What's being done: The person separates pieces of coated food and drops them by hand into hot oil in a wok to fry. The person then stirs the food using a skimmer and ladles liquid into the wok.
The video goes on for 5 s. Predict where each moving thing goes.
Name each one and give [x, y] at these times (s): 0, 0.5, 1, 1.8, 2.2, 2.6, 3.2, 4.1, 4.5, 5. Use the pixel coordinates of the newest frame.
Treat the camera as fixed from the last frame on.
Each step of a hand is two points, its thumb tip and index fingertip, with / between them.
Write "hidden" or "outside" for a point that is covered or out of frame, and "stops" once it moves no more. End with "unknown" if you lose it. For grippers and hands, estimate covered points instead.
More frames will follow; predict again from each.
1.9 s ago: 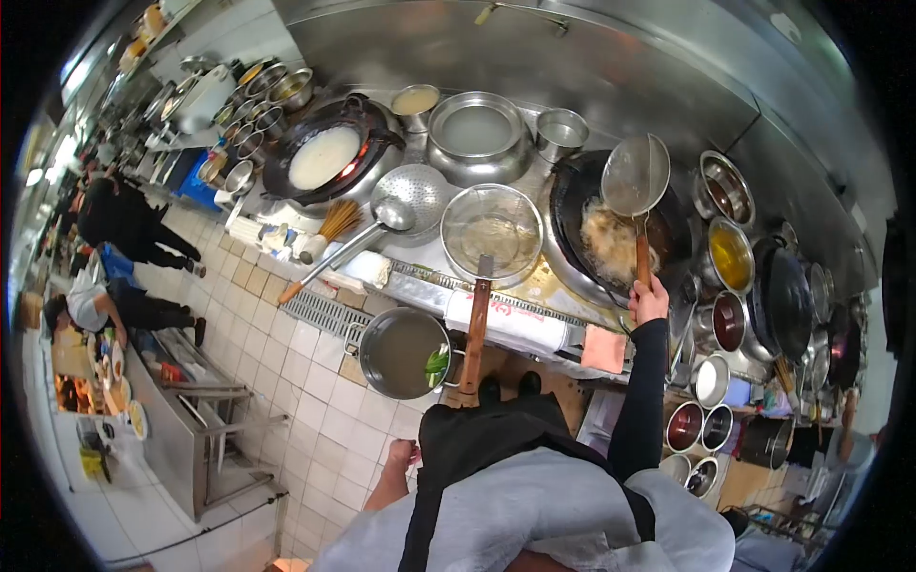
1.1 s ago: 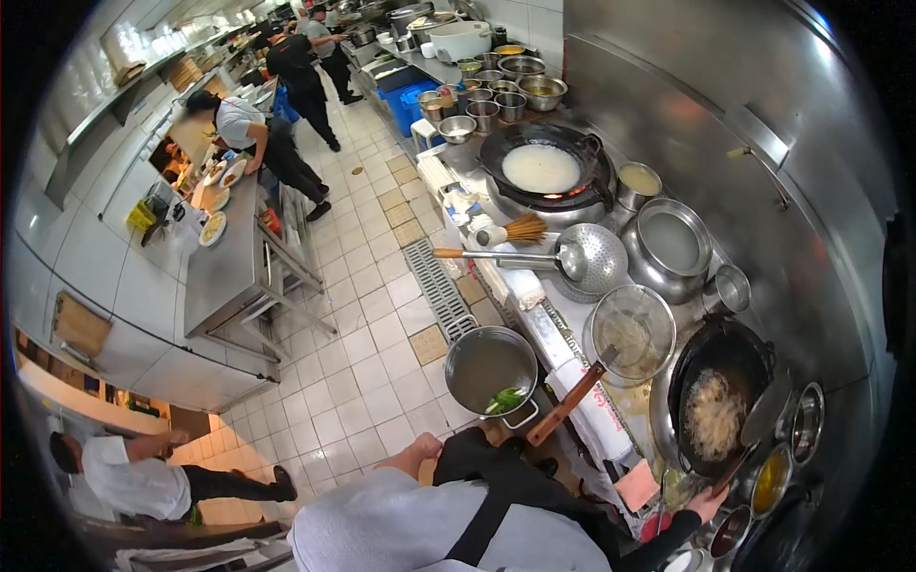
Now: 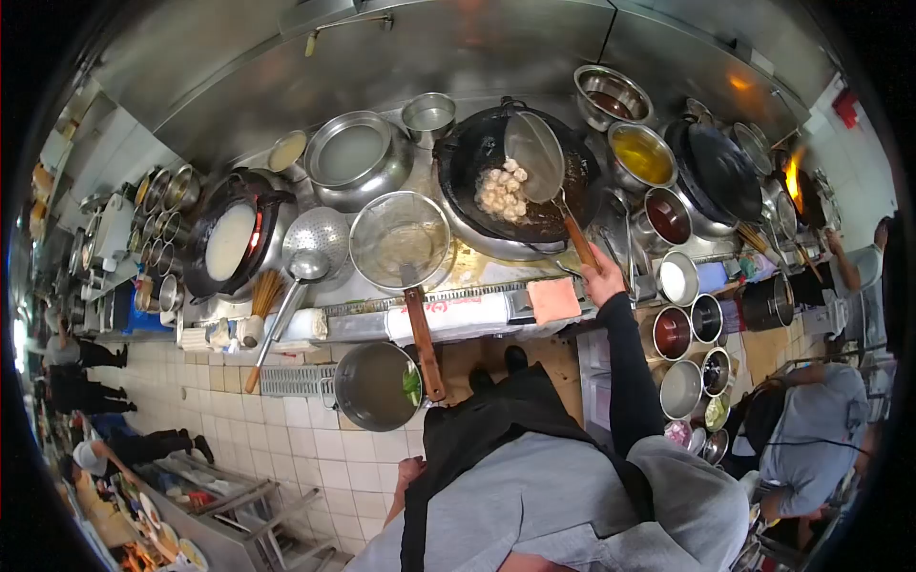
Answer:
small mesh skimmer with wooden handle: [541, 172] [587, 203] [533, 164] [419, 134] [506, 128] [581, 192] [531, 202] [583, 189] [530, 197] [550, 157]
left hand: [424, 462]/[420, 464] [413, 438]/[415, 438] [418, 452]/[420, 454] [426, 459]/[429, 460] [420, 448]/[423, 449] [413, 432]/[416, 432] [419, 451]/[421, 451] [414, 439]/[419, 439] [420, 444]/[422, 445] [417, 435]/[420, 434]
right hand: [583, 266]/[589, 243] [577, 284]/[584, 267] [574, 224]/[568, 217] [458, 216]/[460, 192] [556, 232]/[564, 203] [612, 271]/[612, 256] [601, 286]/[594, 267] [597, 271]/[599, 263] [584, 271]/[577, 263] [590, 259]/[598, 239]

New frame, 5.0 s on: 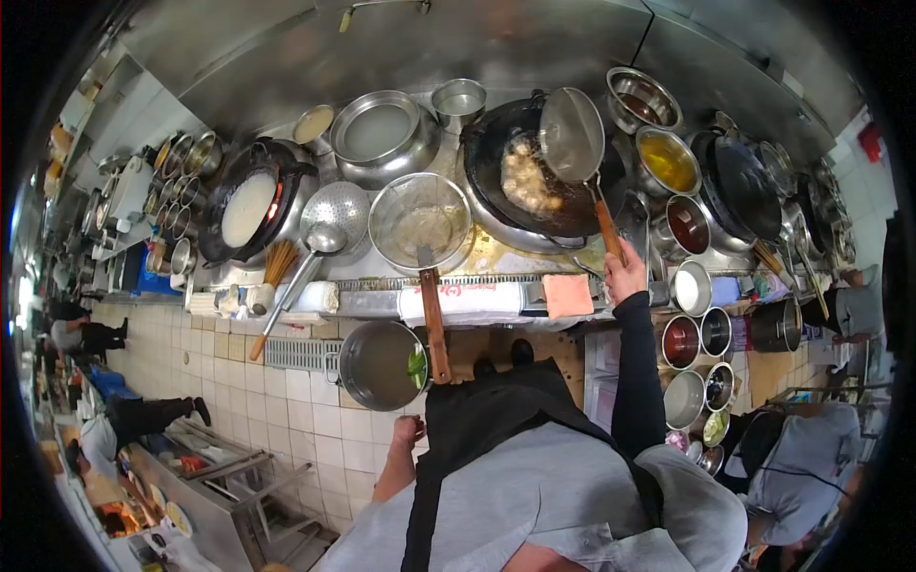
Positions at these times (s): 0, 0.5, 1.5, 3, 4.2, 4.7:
small mesh skimmer with wooden handle: [578, 152] [581, 169] [430, 223] [423, 229] [365, 231] [376, 229]
large mesh strainer with wooden handle: [422, 240] [422, 240] [419, 241] [420, 231] [368, 227] [380, 226]
long-handled steel ladle: [641, 233] [641, 233] [641, 233] [539, 99] [392, 126] [440, 95]
left hand: [417, 417]/[420, 417] [424, 435]/[427, 437] [416, 335]/[446, 337] [434, 318]/[445, 323] [400, 336]/[381, 325] [403, 334]/[380, 323]
right hand: [608, 257]/[618, 239] [602, 233]/[599, 231] [460, 311]/[458, 305] [570, 200]/[567, 203] [427, 137]/[424, 143] [486, 133]/[493, 135]

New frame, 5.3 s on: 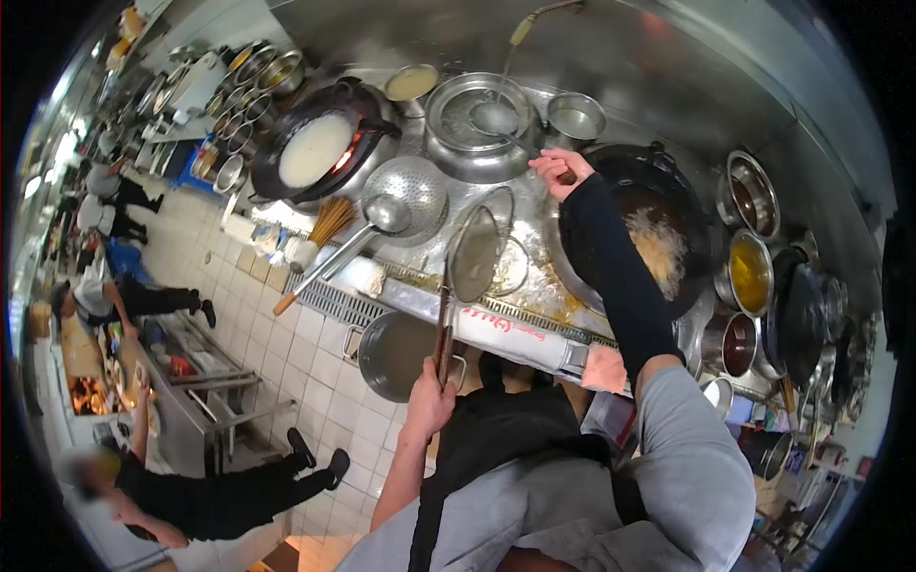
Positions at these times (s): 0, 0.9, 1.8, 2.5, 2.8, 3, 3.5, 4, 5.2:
small mesh skimmer with wooden handle: [471, 267] [461, 241] [452, 235] [484, 252] stops
large mesh strainer with wooden handle: [475, 256] [465, 228] [454, 222] [478, 241] stops
long-handled steel ladle: [515, 136] [492, 132] [514, 129] [516, 169] [533, 252] [568, 311] [718, 410] [682, 396] [493, 137]
swivel faucet with brass spout: [540, 11] [540, 11] [540, 11] [540, 11] [540, 11] [540, 11] [540, 11] hidden [513, 46]
left hand: [448, 383]/[433, 361] [448, 357]/[432, 334] [444, 351]/[434, 333] [470, 355]/[470, 350] [449, 355]/[456, 359] [418, 380]/[422, 382] [436, 491]/[429, 488] [438, 454]/[436, 456] [400, 480]/[402, 481]
right hand: [545, 150]/[536, 159] [511, 154]/[519, 161] [519, 163]/[523, 166] [532, 216]/[539, 227] [554, 304]/[563, 316] [597, 374]/[589, 381] [726, 496]/[715, 494] [654, 457]/[651, 462] [468, 181]/[477, 181]

